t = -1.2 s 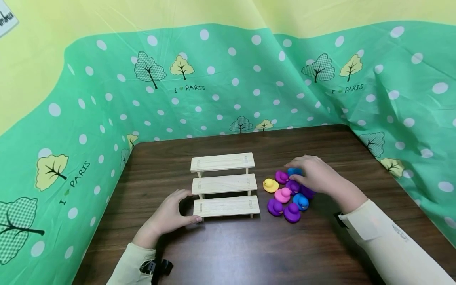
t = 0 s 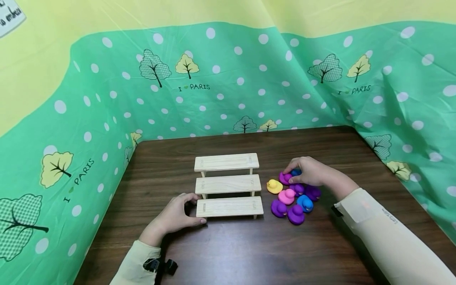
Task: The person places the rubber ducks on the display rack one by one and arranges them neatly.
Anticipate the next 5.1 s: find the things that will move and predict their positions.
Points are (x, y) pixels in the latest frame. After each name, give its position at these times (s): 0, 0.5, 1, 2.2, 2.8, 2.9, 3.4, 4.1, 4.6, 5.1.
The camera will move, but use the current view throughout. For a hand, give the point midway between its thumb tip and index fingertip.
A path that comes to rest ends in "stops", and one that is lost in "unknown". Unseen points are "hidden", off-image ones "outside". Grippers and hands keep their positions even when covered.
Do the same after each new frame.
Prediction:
magenta rubber duck: (286, 178) (285, 176) (278, 163) (234, 160) (218, 160) (217, 159) (209, 160) stops
right hand: (294, 179) (292, 176) (285, 163) (240, 160) (224, 159) (222, 158) (214, 159) (208, 160) (214, 157) (234, 154)

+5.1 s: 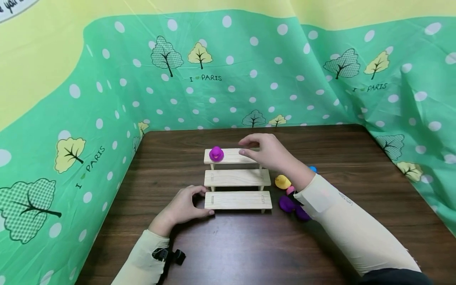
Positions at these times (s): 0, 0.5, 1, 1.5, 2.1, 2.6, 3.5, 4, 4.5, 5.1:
blue rubber duck: (313, 169) (313, 169) (313, 169) (313, 169) (311, 172) (311, 172) (310, 171) (311, 169) (309, 164) (302, 160)
right hand: (246, 149) (275, 147) (299, 150) (313, 157) (319, 168) (319, 171) (319, 172) (317, 168) (315, 163) (308, 159)

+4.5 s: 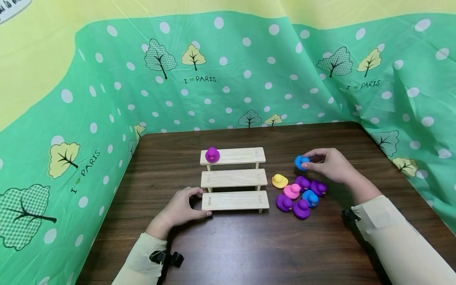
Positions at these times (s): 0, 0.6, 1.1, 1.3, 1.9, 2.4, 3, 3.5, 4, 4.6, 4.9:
blue rubber duck: (302, 162) (295, 158) (286, 154) (280, 152) (258, 150) (244, 151) (230, 154) stops
right hand: (311, 162) (303, 158) (293, 152) (287, 151) (265, 148) (249, 151) (236, 154) (234, 155) (237, 151) (262, 149) (277, 150)

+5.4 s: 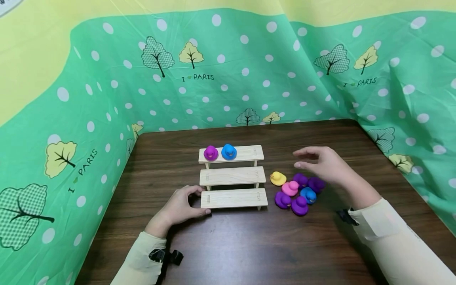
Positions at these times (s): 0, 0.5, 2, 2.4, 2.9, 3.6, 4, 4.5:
purple rubber duck: (316, 184) (316, 184) (318, 186) (318, 185) (317, 181) (307, 165) (293, 157) (277, 152)
right hand: (302, 160) (319, 178) (323, 187) (324, 187) (323, 181) (313, 165) (300, 158) (283, 152)

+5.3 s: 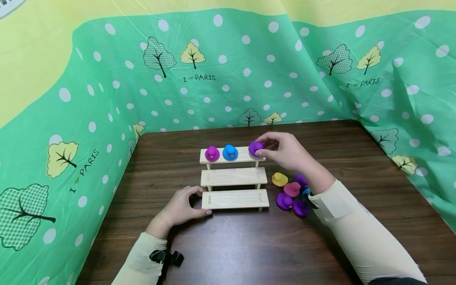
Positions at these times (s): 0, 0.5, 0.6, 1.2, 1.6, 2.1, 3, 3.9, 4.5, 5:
right hand: (263, 149) (256, 151) (256, 152) (256, 153) (261, 152) (279, 156) (308, 174) (311, 184) (311, 182) (310, 174)

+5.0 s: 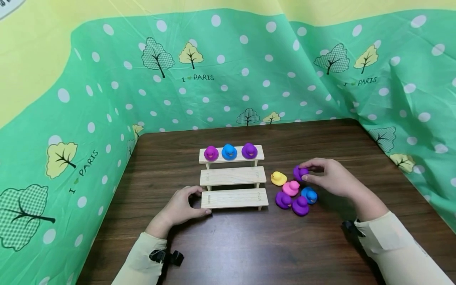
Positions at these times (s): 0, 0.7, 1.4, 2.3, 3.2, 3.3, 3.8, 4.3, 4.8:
purple rubber duck: (301, 173) (275, 173) (245, 177) (220, 180) (212, 177) stops
right hand: (309, 173) (283, 173) (251, 177) (225, 179) (215, 176) (215, 176) (216, 176) (225, 177) (244, 179)

